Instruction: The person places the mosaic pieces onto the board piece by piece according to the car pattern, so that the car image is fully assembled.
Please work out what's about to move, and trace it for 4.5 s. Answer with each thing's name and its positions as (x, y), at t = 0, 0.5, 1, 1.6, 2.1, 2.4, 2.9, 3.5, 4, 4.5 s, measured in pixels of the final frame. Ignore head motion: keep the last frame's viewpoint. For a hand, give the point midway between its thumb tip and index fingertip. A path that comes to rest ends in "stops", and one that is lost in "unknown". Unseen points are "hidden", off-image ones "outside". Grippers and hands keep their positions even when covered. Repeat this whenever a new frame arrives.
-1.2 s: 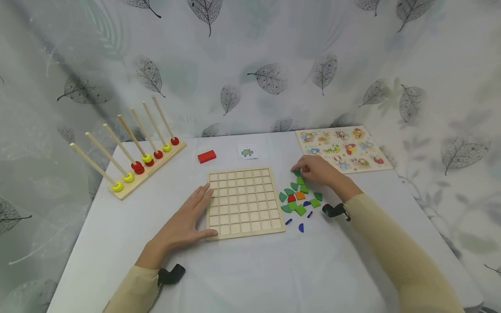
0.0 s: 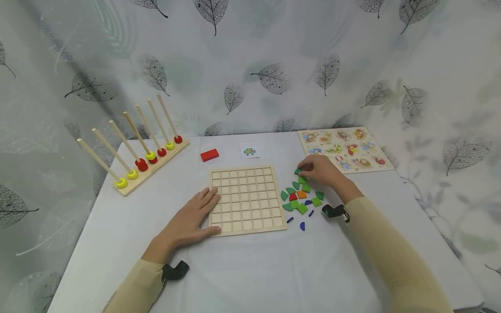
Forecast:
dark green quarter-circle mosaic piece: (297, 171) (293, 169) (282, 168) (267, 172) (254, 176) (245, 176) (237, 184) (237, 188) stops
right hand: (301, 171) (296, 170) (285, 169) (270, 173) (256, 177) (247, 177) (238, 185) stops

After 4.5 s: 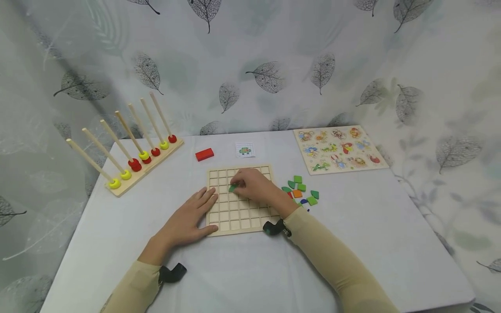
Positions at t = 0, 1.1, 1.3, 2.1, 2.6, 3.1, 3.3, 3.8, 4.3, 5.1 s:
right hand: (234, 187) (268, 172) (275, 170) (298, 172) (300, 177) (300, 178) (300, 178) (300, 179) (300, 178) (298, 174)

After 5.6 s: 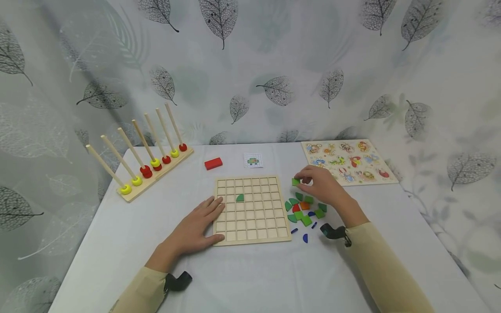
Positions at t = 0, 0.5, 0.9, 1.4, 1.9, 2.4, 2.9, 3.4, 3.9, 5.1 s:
light green square mosaic piece: (296, 183) (287, 183) (280, 184) (270, 185) (261, 187) (253, 191) (250, 194) (249, 197) stops
right hand: (298, 184) (290, 185) (283, 186) (272, 187) (264, 189) (254, 192) (252, 194) (250, 197) (249, 198) (263, 187)

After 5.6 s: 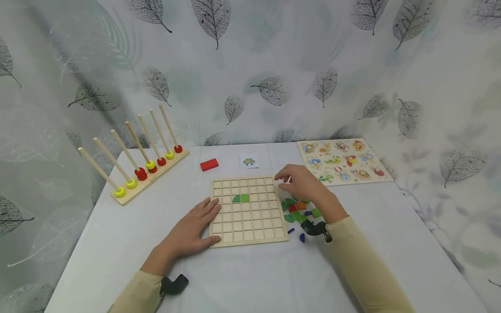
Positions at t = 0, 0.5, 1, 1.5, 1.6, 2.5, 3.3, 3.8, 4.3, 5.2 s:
dark green quarter-circle mosaic piece: (295, 198) (295, 198) (295, 196) (293, 193) (292, 192) (293, 190) (289, 185) (282, 185) (272, 184) (258, 190)
right hand: (279, 184) (293, 190) (297, 198) (294, 194) (293, 194) (294, 193) (290, 188) (284, 189) (273, 186) (258, 192)

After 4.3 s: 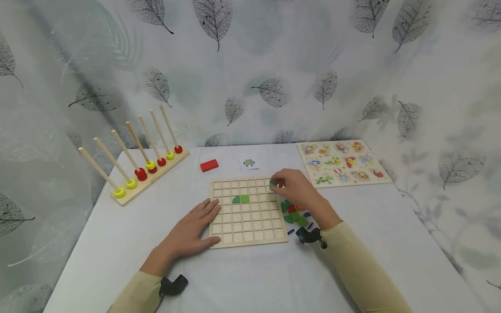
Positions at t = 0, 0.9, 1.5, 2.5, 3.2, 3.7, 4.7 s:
dark green quarter-circle mosaic piece: (272, 185) (258, 191) (254, 195) stops
right hand: (273, 187) (258, 193) (253, 197) (254, 198) (271, 184) (292, 191) (290, 200)

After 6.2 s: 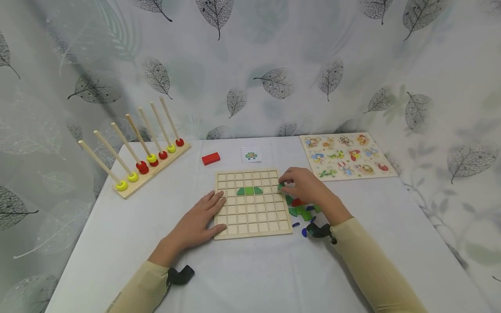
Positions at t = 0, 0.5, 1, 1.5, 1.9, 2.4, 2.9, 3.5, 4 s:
dark green quarter-circle mosaic piece: (281, 188) (269, 185) (255, 187) (244, 188) (236, 193) (232, 197) stops
right hand: (282, 187) (270, 188) (256, 189) (245, 192) (237, 194) (231, 201) stops

